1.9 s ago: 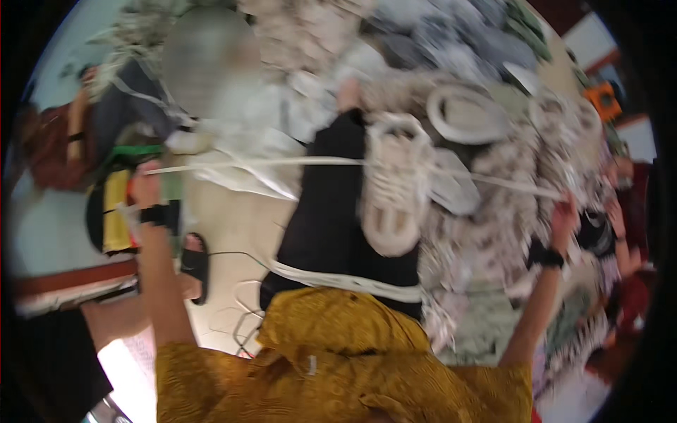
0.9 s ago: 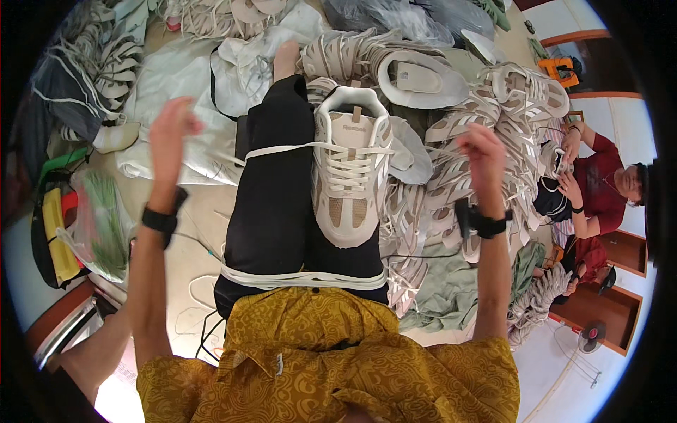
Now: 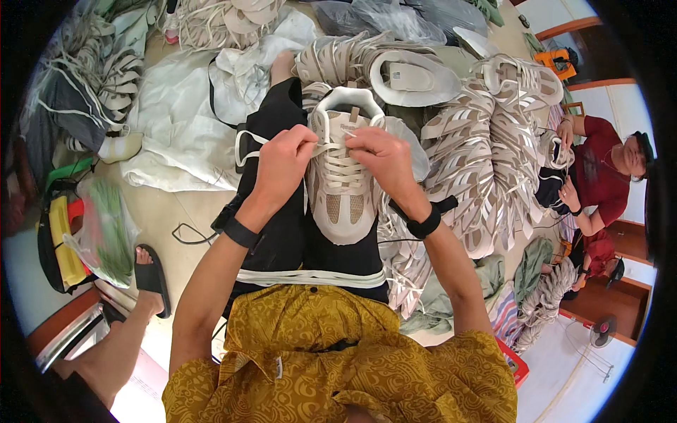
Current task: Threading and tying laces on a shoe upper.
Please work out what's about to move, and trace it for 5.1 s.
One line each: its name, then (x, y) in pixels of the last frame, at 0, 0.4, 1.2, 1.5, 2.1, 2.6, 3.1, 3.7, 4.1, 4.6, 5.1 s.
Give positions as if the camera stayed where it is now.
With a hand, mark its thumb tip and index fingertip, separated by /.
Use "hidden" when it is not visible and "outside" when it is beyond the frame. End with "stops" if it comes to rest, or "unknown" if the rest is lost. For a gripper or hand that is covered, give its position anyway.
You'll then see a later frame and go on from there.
beige and white sneaker upper: (344, 169) (340, 170) (333, 173) (275, 199) (203, 302) (285, 193) (320, 177) (315, 186) (332, 232) (363, 292) (390, 322)
flat cream shoelace: (336, 154) (329, 155) (317, 166) (259, 204) (192, 302) (274, 193) (313, 175) (312, 176) (332, 225) (362, 292) (387, 311)
left hand: (311, 143)/(310, 140) (306, 144)/(306, 141) (298, 155)/(298, 153) (242, 203)/(245, 199) (176, 318)/(176, 315) (256, 190)/(252, 189) (296, 164)/(293, 159) (306, 160)/(304, 163) (330, 209)/(327, 214) (367, 275)/(365, 280) (376, 305)/(377, 309)
right hand: (356, 152)/(353, 142) (341, 166)/(331, 146) (333, 184)/(322, 166) (275, 220)/(264, 209) (207, 303)/(195, 294) (294, 195)/(288, 186) (343, 165)/(337, 160) (330, 168)/(334, 167) (343, 216)/(350, 217) (378, 278)/(376, 263) (407, 307)/(402, 296)

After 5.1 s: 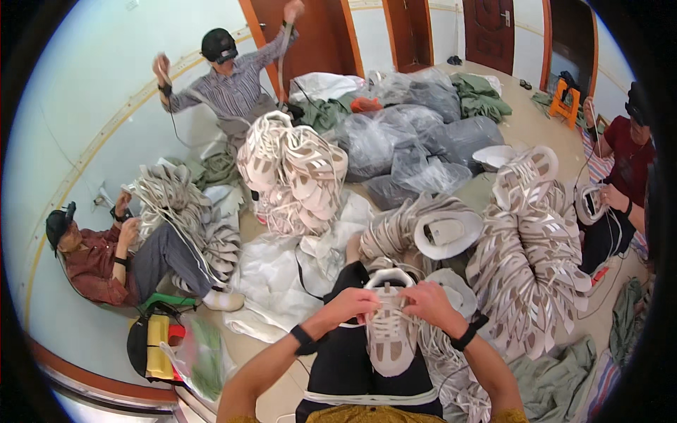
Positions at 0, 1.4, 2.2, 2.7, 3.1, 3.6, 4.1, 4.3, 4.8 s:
beige and white sneaker upper: (390, 323) (348, 177) stops
flat cream shoelace: (387, 312) (344, 162) (348, 161) (346, 160) (346, 159) (348, 163) (342, 158) (339, 159) (336, 163)
left hand: (377, 306)/(377, 310) (214, 108)/(212, 110) (307, 173)/(305, 170) (303, 156)/(303, 152) (311, 148)/(317, 137) (325, 149)/(322, 143) (257, 133)/(254, 138) (202, 136)/(202, 140) (252, 130)/(253, 108)
right hand: (408, 308)/(402, 297) (471, 107)/(462, 105) (481, 105)/(477, 101) (517, 109)/(513, 99) (486, 120)/(493, 103) (374, 181)/(364, 147) (380, 165)/(365, 138) (376, 161)/(365, 137) (389, 162)/(385, 142)

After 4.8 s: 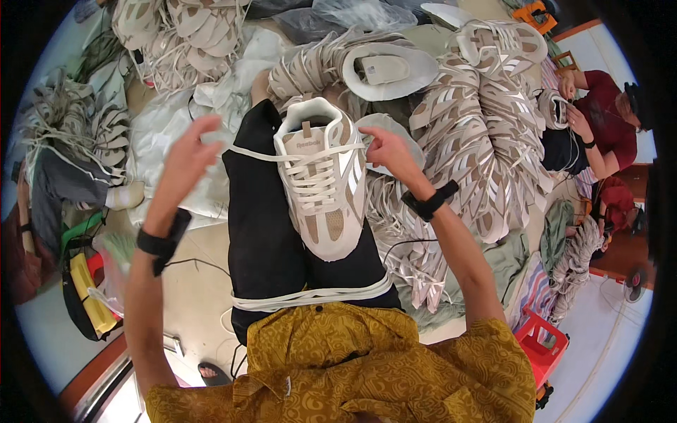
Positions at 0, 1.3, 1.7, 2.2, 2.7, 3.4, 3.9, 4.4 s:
flat cream shoelace: (312, 164) (313, 161) (305, 165) (293, 167) (307, 189) (321, 224) (310, 172) (316, 164)
left hand: (217, 145)/(217, 120) (225, 130)/(228, 121) (313, 85)/(323, 91) (95, 141)/(110, 130) (107, 87)/(123, 80) (344, 44)/(336, 32) (120, 78)/(154, 74) (117, 132)/(131, 123)
right hand: (368, 157)/(362, 136) (392, 124)/(386, 124) (334, 75)/(322, 42) (267, 151)/(251, 140) (510, 46)/(488, 28) unknown

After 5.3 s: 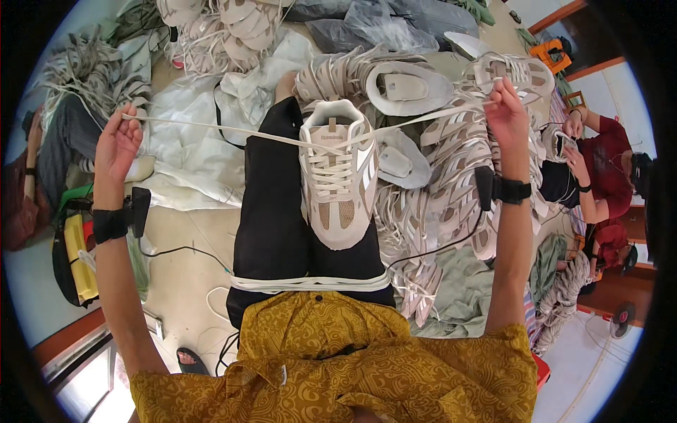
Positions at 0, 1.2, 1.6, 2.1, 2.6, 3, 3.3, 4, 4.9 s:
flat cream shoelace: (332, 157) (335, 155) (336, 156) (326, 153) (326, 162) (326, 163) (323, 164) (322, 170) (333, 155)
left hand: (119, 113)/(129, 104) (113, 130)/(117, 126) (118, 138)/(122, 135) (250, 122)/(250, 122) (295, 146)/(296, 145) (298, 152)/(300, 150) (300, 154)/(301, 153) stops
right hand: (505, 91)/(500, 74) (553, 139)/(549, 127) (530, 130)/(525, 122) (436, 118)/(428, 109) (337, 153)/(328, 141) (340, 155)/(329, 141) (334, 161)/(324, 146) (328, 168)/(318, 155) (423, 131)/(416, 123)

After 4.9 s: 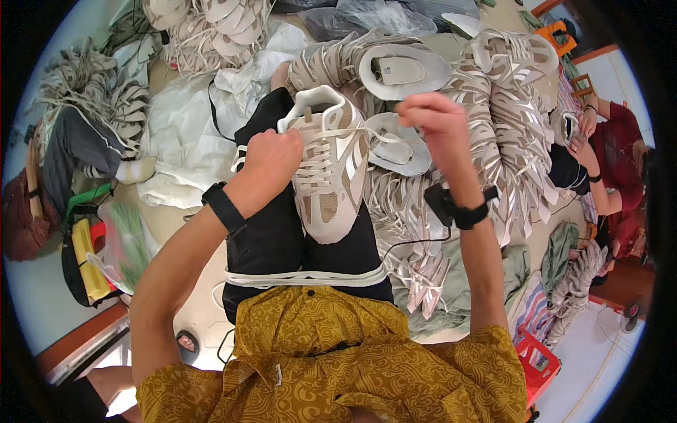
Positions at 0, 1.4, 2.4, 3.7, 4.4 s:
left hand: (289, 149)/(287, 146) (303, 143)/(299, 138) (313, 131)/(315, 126) (323, 133)/(327, 135) (318, 136)/(322, 137)
right hand: (412, 113)/(404, 106) (342, 133)/(337, 130) (348, 143)/(349, 147) (339, 144)/(344, 142) (342, 124)/(340, 111)

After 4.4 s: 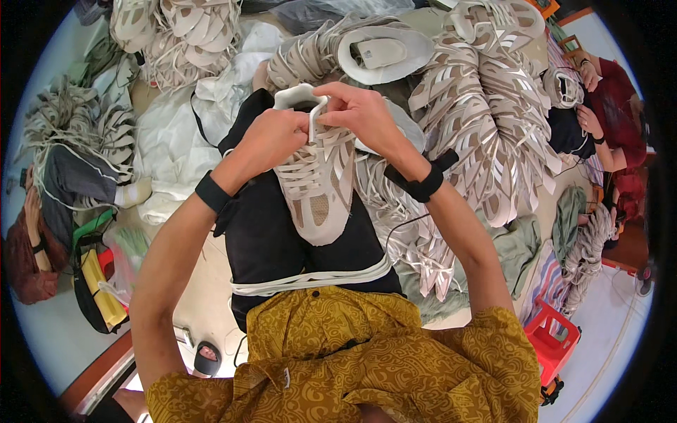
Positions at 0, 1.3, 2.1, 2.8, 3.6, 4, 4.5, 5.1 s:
flat cream shoelace: (304, 157) (290, 154) (297, 152) (302, 138) stops
left hand: (301, 134)/(306, 135) (216, 61)/(223, 56) (160, 124)/(161, 114) (136, 147)/(138, 146) (136, 153)/(141, 151) (135, 158)/(138, 157) (136, 168)/(140, 168) (128, 170)/(131, 170)
right hand: (324, 119)/(320, 106) (317, 111)/(309, 102) (296, 94)/(291, 102) (369, 57)/(355, 62) (428, 40)/(417, 40) (446, 39)/(435, 38) (446, 44)/(435, 45) (453, 45)/(441, 46)

